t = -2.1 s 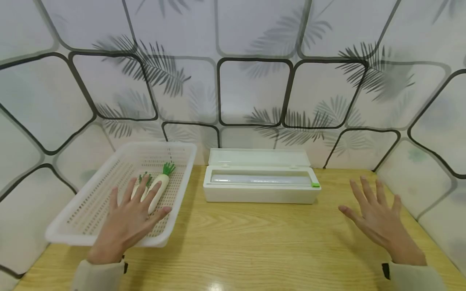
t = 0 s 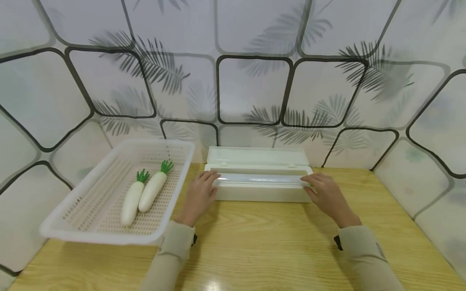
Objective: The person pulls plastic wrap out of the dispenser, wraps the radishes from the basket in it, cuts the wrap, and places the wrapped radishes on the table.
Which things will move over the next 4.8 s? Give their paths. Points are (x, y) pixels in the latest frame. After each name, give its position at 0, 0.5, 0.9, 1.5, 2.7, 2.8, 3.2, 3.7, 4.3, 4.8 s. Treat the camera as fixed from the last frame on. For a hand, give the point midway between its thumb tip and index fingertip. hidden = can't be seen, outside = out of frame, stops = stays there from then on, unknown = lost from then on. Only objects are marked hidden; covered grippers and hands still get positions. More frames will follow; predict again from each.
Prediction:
clear plastic wrap sheet: (260, 179) (260, 179) (260, 179) (259, 177) (259, 173) (259, 173) (259, 172) (260, 168) (261, 165) (263, 162)
left hand: (218, 182) (215, 184) (216, 181) (212, 176) (218, 166) (217, 166) (216, 161) (215, 155) (214, 145) (213, 138)
right hand: (301, 184) (302, 185) (304, 182) (302, 178) (301, 170) (302, 170) (304, 166) (308, 159) (313, 151) (319, 144)

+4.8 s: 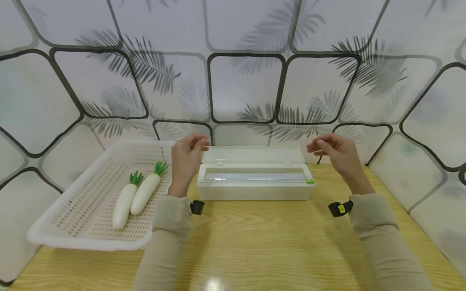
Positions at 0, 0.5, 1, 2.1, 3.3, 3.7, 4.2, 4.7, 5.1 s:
clear plastic wrap sheet: (257, 162) (258, 158) (259, 156) (267, 173) (262, 215) (262, 222) (260, 228) stops
left hand: (207, 138) (204, 132) (202, 127) (199, 171) (203, 260) (205, 267) (207, 271) (208, 271) (209, 274)
right hand: (313, 142) (319, 134) (329, 129) (347, 168) (335, 248) (328, 256) (317, 260) (313, 262) (312, 261)

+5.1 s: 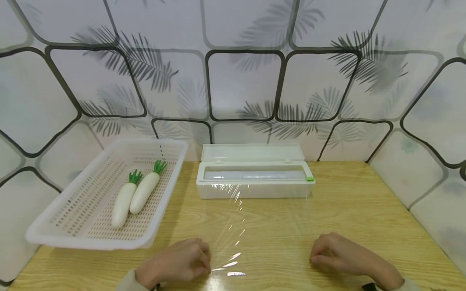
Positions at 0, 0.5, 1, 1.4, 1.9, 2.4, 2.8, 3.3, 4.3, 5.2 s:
left hand: (209, 273) (212, 266) (212, 268) (208, 265) (204, 247) (181, 217) (159, 192) (150, 175) (149, 173) (145, 176)

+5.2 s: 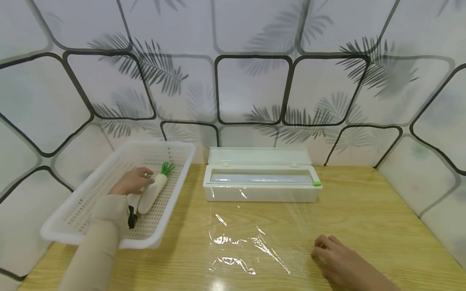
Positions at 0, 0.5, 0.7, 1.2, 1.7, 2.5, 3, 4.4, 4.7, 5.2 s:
white radish with green top: (154, 191) (153, 190) (153, 191) (153, 192) (157, 183) (158, 169) (168, 170) (208, 179) (218, 183) (234, 193)
left hand: (153, 177) (157, 181) (159, 182) (162, 187) (164, 180) (166, 170) (174, 169) (215, 184) (224, 189) (238, 201)

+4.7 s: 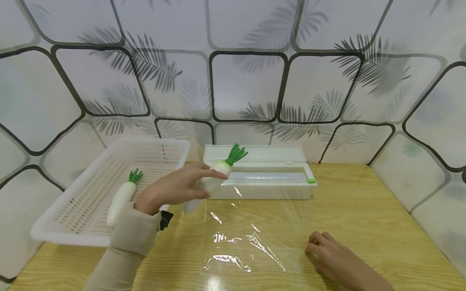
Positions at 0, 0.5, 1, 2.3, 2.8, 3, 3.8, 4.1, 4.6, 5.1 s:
white radish with green top: (211, 182) (228, 191) (237, 201) (260, 216) (261, 218) (261, 219) (262, 232) stops
left hand: (219, 187) (233, 198) (242, 209) (260, 225) (262, 228) (262, 228) (261, 243) (265, 242) (262, 237) (254, 240)

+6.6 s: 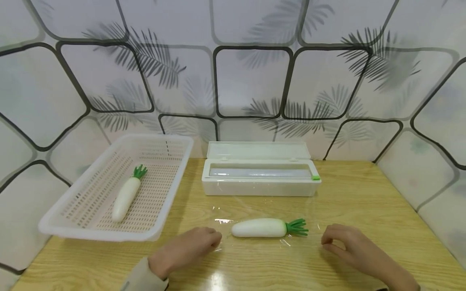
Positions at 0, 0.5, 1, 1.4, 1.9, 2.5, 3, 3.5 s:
clear plastic wrap sheet: (265, 220) (266, 216) (267, 212) stops
left hand: (215, 247) (217, 231) (216, 225) (218, 220) (219, 219) (221, 220) (221, 224) (225, 225)
right hand: (320, 247) (323, 225) (320, 215) (316, 213) (313, 213) (310, 216) (307, 219) (306, 218)

